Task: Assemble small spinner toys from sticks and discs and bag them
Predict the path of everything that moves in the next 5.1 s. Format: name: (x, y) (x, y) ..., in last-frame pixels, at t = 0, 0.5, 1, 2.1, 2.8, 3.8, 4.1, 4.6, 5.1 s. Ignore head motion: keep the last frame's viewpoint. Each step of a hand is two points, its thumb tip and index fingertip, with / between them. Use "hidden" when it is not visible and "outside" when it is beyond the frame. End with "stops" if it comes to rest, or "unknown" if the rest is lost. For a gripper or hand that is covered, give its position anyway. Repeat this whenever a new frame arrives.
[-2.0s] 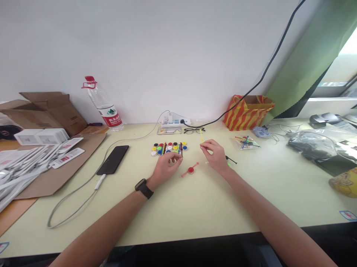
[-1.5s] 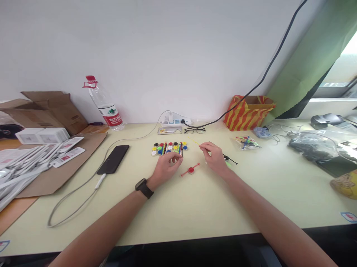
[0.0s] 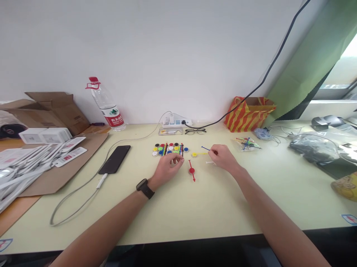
yellow arrow stick: (202, 154) (200, 161) (192, 167) (189, 166) (188, 172) stops
yellow disc: (194, 154) (191, 166) (189, 168) (189, 174) stops
red spinner toy: (192, 171) (192, 171) (193, 172) hidden hidden hidden hidden hidden (209, 163)
left hand: (182, 161)/(183, 161) (184, 163)/(185, 163) (191, 174)/(193, 169) (187, 166)/(187, 167) (188, 175)/(189, 174) (191, 177)/(192, 171) (184, 162)/(185, 158) stops
right hand: (211, 152)/(216, 157) (209, 156)/(215, 159) (191, 174)/(189, 160) (193, 167)/(195, 165) (193, 174)/(191, 169) (194, 165)/(195, 166) (196, 159)/(196, 163) (197, 158)/(193, 163) (214, 149)/(212, 149)

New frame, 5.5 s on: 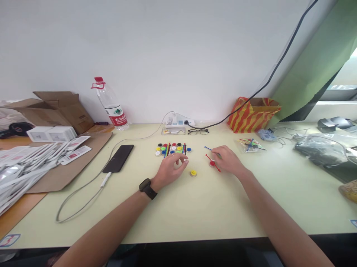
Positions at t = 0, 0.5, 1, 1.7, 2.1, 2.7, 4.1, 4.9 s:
yellow arrow stick: (193, 173) (193, 173) (193, 173) (193, 173) (193, 173) (193, 173) (195, 171) (211, 182)
yellow disc: (193, 173) (193, 173) (193, 173) (193, 173) (193, 173) (193, 173) (193, 173) (213, 179)
blue arrow stick: (212, 150) (223, 140) (215, 136) (196, 149) (199, 151) (206, 153) stops
blue disc: (189, 149) (189, 149) (189, 149) (189, 149) (192, 152) (198, 156) stops
left hand: (187, 162)/(187, 160) (187, 161)/(188, 160) (187, 161)/(187, 161) (187, 161)/(188, 161) (186, 161)/(188, 161) (186, 162)/(187, 161) (190, 168)/(187, 171) (205, 193)/(213, 178)
right hand: (215, 156)/(211, 156) (227, 142)/(224, 142) (220, 145)/(214, 141) (199, 160)/(194, 154) (201, 155)/(199, 156) (205, 152)/(208, 158) stops

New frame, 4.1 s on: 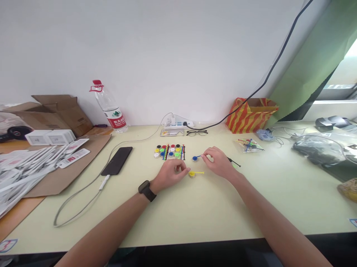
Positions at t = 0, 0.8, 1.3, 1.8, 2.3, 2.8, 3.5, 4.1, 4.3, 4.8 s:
yellow arrow stick: (194, 173) (210, 184) (219, 162) stops
yellow disc: (192, 174) (211, 181) (220, 163) stops
blue arrow stick: (203, 156) (203, 155) (197, 163) (197, 169) (192, 170) (192, 172) stops
blue disc: (195, 158) (195, 158) (188, 169) (188, 168) (189, 171) (193, 173) stops
left hand: (189, 169)/(186, 172) (204, 195)/(212, 180) (190, 172)/(190, 170) (190, 172)/(190, 168) (192, 174)/(189, 160) (193, 176)/(193, 172) (195, 181)/(195, 177) (186, 164)/(187, 161) (185, 162)/(186, 161) (182, 156)/(183, 156)
right hand: (203, 156)/(204, 161) (203, 155)/(204, 160) (199, 160)/(200, 167) (201, 164)/(201, 171) (199, 167)/(196, 170) (196, 171)/(193, 170) (197, 172)/(196, 169) (208, 148)/(204, 155) (218, 145)/(219, 149) (213, 144)/(211, 139)

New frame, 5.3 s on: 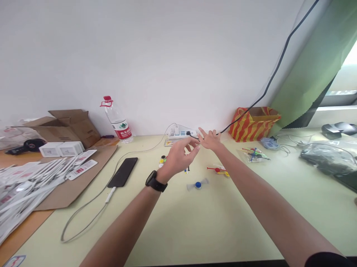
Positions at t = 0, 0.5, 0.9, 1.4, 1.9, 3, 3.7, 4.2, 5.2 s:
clear plastic bag: hidden (203, 134) (200, 134) (194, 124) (192, 145) (197, 151) (192, 147) (198, 146) (201, 146)
left hand: (198, 148)/(200, 146) (186, 134)/(188, 135) (183, 135)/(184, 137) (186, 131)/(183, 117) (188, 136)/(185, 145) (179, 143)/(177, 146) (182, 136)/(180, 140) (173, 134)/(173, 138) (194, 151)/(198, 154)
right hand: (199, 136)/(202, 131) (205, 132)/(205, 136) (206, 136)/(203, 133) (206, 123)/(204, 121) (198, 134)/(198, 137) (204, 146)/(204, 147) (206, 147)/(200, 141) (208, 138)/(204, 130) (200, 136)/(194, 129)

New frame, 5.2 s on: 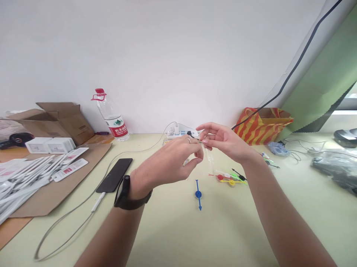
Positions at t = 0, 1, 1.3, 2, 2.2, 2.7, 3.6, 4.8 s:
blue arrow stick: (199, 194) (199, 194) (199, 194) (199, 194) (199, 194) (200, 196) (200, 155) (198, 166)
blue disc: (198, 194) (198, 194) (198, 194) (198, 194) (198, 194) (200, 195) (199, 155) (197, 167)
clear plastic bag: (205, 154) (194, 156) (194, 156) (178, 128) (177, 134) (170, 170) (181, 183) (184, 181)
left hand: (196, 160)/(201, 164) (196, 152)/(191, 159) (197, 153)/(195, 157) (173, 130)/(172, 134) (172, 134)/(170, 137) (171, 156)/(168, 159) (188, 168)/(184, 175) (194, 161)/(192, 168)
right hand: (205, 142)/(198, 132) (206, 143)/(200, 134) (201, 140)/(197, 134) (210, 150)/(216, 155) (211, 153)/(214, 156) (201, 185)/(198, 185) (215, 149)/(211, 151) (203, 154)/(196, 148)

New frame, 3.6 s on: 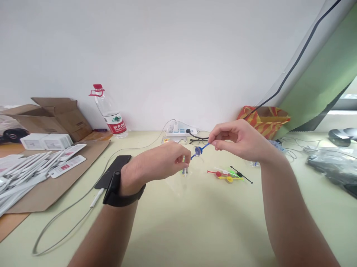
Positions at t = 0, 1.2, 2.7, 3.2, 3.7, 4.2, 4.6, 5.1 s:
blue arrow stick: (199, 151) (197, 162) (185, 180) (186, 180) (186, 181) (196, 177) (193, 176) (193, 177)
blue disc: (198, 151) (196, 162) (183, 181) (184, 181) (184, 181) (195, 178) (192, 176) (191, 177)
red spinner toy: (218, 174) (218, 174) (218, 174) (218, 174) (218, 174) (218, 174) (219, 171) (216, 130)
white spinner toy: (225, 172) (225, 172) (217, 130) (203, 143) (188, 176) (196, 173) (193, 171) (192, 173)
clear plastic bag: (180, 179) (183, 177) (183, 178) (184, 177) (185, 177) (193, 173) (191, 172) (190, 173)
left hand: (187, 164)/(183, 171) (193, 157)/(191, 164) (190, 158)/(191, 164) (190, 158)/(191, 163) (192, 156)/(192, 162) (193, 154)/(192, 159) stops
right hand: (214, 146)/(210, 148) (203, 151)/(195, 144) (220, 129)/(220, 130) (213, 140)/(212, 141) (214, 141)/(211, 141) (215, 174)/(214, 172) (214, 174)/(210, 171) (220, 117)/(219, 115)

